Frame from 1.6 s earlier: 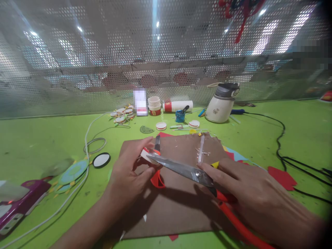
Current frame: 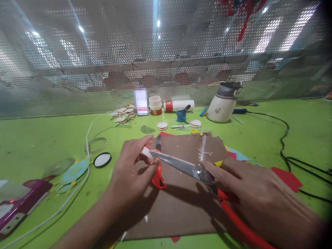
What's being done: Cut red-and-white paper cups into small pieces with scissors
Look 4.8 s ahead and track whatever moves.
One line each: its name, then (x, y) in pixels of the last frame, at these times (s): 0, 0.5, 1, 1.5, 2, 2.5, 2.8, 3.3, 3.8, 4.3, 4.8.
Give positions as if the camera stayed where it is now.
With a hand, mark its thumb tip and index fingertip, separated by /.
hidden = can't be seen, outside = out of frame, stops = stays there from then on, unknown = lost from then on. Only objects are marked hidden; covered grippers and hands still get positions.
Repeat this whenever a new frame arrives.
red and yellow handled scissors: (211, 181) (209, 166) (216, 167) (211, 175) (211, 172) (208, 172) (209, 170) (218, 163) (190, 160) (189, 163) (185, 169)
red-and-white paper cup bottom: (149, 154) (147, 152) (146, 149) (143, 150) (144, 151) (143, 152) (146, 151) (158, 163) (172, 179) (175, 184) (177, 188)
left hand: (155, 162)/(154, 137) (157, 160)/(153, 139) (152, 152)/(150, 146) (150, 150)/(146, 153) (153, 152)/(147, 152) (152, 153)/(149, 150) (150, 154)/(154, 142) (162, 171)/(162, 139) (174, 188)/(188, 164) (179, 199)/(191, 165) (178, 180)/(179, 173)
right hand: (222, 184)/(205, 174) (218, 171)/(207, 163) (211, 172)/(200, 165) (221, 183)/(199, 166) (221, 179)/(202, 165) (222, 179)/(200, 162) (218, 178)/(198, 161) (198, 171)/(195, 162) (176, 173)/(171, 155) (179, 176)/(169, 156) (187, 178)/(176, 174)

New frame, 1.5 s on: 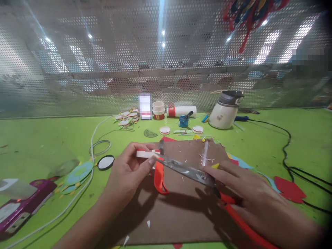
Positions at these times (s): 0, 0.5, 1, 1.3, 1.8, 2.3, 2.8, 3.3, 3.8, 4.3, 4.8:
red and yellow handled scissors: (214, 182) (214, 179) (211, 179) (211, 177) (221, 170) (193, 166) (192, 169) (188, 175) (211, 168) (214, 179) (217, 181)
red-and-white paper cup bottom: (148, 154) (149, 156) (148, 156) (151, 156) (163, 168) (177, 184) (179, 189) (181, 193) (160, 161) (147, 155) (145, 159)
left hand: (155, 155)/(151, 157) (158, 157)/(152, 157) (157, 158)/(154, 155) (156, 159)/(159, 147) (166, 175)/(167, 145) (177, 194)/(194, 170) (182, 205)/(196, 171) (182, 185)/(183, 178) (153, 158)/(158, 144) (136, 148)/(148, 140) (134, 152)/(144, 145)
right hand: (223, 191)/(201, 172) (224, 187)/(205, 171) (224, 187)/(202, 169) (221, 185)/(201, 167) (201, 177)/(198, 169) (180, 178)/(175, 160) (183, 182)/(173, 162) (190, 184)/(180, 179) (207, 172)/(191, 157) (213, 185)/(196, 179) (221, 186)/(202, 180)

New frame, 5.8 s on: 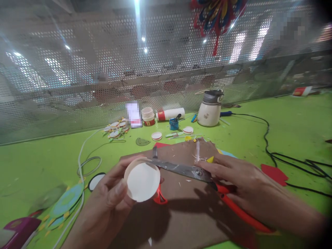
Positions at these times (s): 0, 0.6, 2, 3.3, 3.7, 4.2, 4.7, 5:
red and yellow handled scissors: (210, 178) (209, 178) (210, 180) (206, 171) (206, 176) (214, 177) (207, 172) (206, 185)
red-and-white paper cup bottom: (142, 180) (142, 180) (140, 181) (132, 172) (136, 173) (137, 169) stops
left hand: (129, 178)/(143, 161) (131, 179)/(141, 158) (129, 175)/(142, 162) (122, 161)/(131, 161) (125, 162)/(133, 161) (128, 159)/(137, 157) (138, 170)/(139, 156) (138, 174)/(137, 153)
right hand: (226, 181)/(196, 172) (224, 182)/(196, 167) (223, 185)/(197, 171) (210, 177)/(199, 167) (202, 186)/(192, 178) (204, 183)/(194, 175) (202, 179)/(192, 167) (204, 191)/(193, 192)

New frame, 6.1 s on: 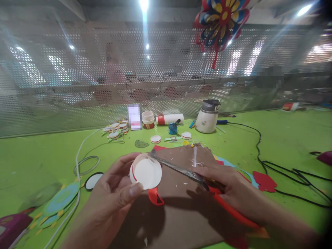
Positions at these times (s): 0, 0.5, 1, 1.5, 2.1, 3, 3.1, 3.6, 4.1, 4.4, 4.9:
red-and-white paper cup bottom: (146, 172) (147, 174) (148, 176) (147, 181) (147, 180) (146, 179) stops
right hand: (201, 187)/(188, 182) (201, 188)/(187, 177) (203, 186)/(186, 173) (212, 185)/(189, 174) (213, 184)/(190, 174) (210, 184)/(191, 172) stops

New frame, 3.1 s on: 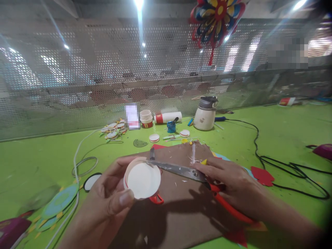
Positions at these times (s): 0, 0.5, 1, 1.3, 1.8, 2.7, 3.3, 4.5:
red and yellow handled scissors: (205, 179) (205, 179) (205, 179) (205, 180) (206, 180) (205, 181) (204, 183) (199, 177)
red-and-white paper cup bottom: (143, 178) (142, 178) (142, 178) (142, 178) (142, 177) (142, 176) (141, 175) (141, 170)
left hand: (137, 190)/(140, 161) (136, 188)/(142, 163) (137, 186)/(142, 163) (136, 185)/(143, 163) (135, 184)/(144, 163) (136, 182)/(145, 162) (135, 178)/(141, 161) (139, 169)/(142, 159)
right hand: (209, 181)/(189, 170) (209, 181)/(190, 171) (210, 181)/(189, 171) (211, 181)/(189, 172) (208, 182)/(190, 171) (207, 182)/(190, 173) (206, 187)/(189, 175) (207, 182)/(197, 174)

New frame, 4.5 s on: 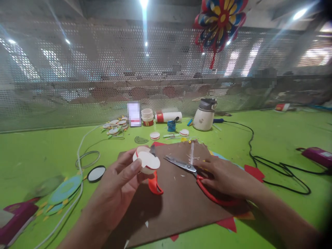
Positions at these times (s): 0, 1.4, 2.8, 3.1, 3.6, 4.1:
red and yellow handled scissors: (197, 173) (198, 173) (197, 165) (192, 176) (195, 180) (196, 182)
red-and-white paper cup bottom: (147, 160) (171, 179) (126, 145) (139, 150) (143, 153) (144, 153)
left hand: (145, 158)/(147, 151) (173, 181)/(172, 165) (127, 144)/(122, 135) (142, 149)/(136, 142) (148, 152)/(139, 145) (149, 153)/(142, 146)
right hand: (204, 177)/(194, 170) (179, 184)/(178, 186) (199, 171)/(188, 163) (200, 183)/(182, 168) (203, 187)/(184, 170) (205, 190)/(184, 173)

